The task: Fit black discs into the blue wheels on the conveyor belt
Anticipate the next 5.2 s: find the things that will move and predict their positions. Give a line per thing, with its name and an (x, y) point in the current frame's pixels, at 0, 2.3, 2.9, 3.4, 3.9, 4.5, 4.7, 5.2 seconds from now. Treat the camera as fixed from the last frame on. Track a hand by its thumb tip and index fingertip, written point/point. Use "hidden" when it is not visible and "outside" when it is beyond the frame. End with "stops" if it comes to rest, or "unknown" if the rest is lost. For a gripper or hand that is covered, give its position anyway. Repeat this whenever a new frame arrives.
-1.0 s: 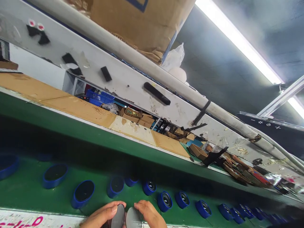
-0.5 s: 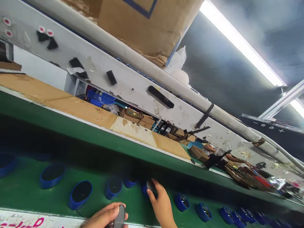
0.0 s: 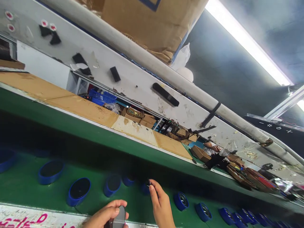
black disc: (149, 187) (135, 184) (133, 181) (122, 181) stops
black disc: hidden hidden hidden (118, 212) (133, 218) (143, 196) (143, 197) (140, 196)
stack of black discs: hidden hidden hidden (110, 220) (109, 227) (106, 223) stops
right hand: (150, 187)/(147, 182) (137, 188)/(138, 175) (136, 183)/(137, 174) (114, 224)/(116, 198) (135, 217)/(134, 203) (143, 202)/(146, 191) (142, 203)/(144, 191) (140, 202)/(141, 192)

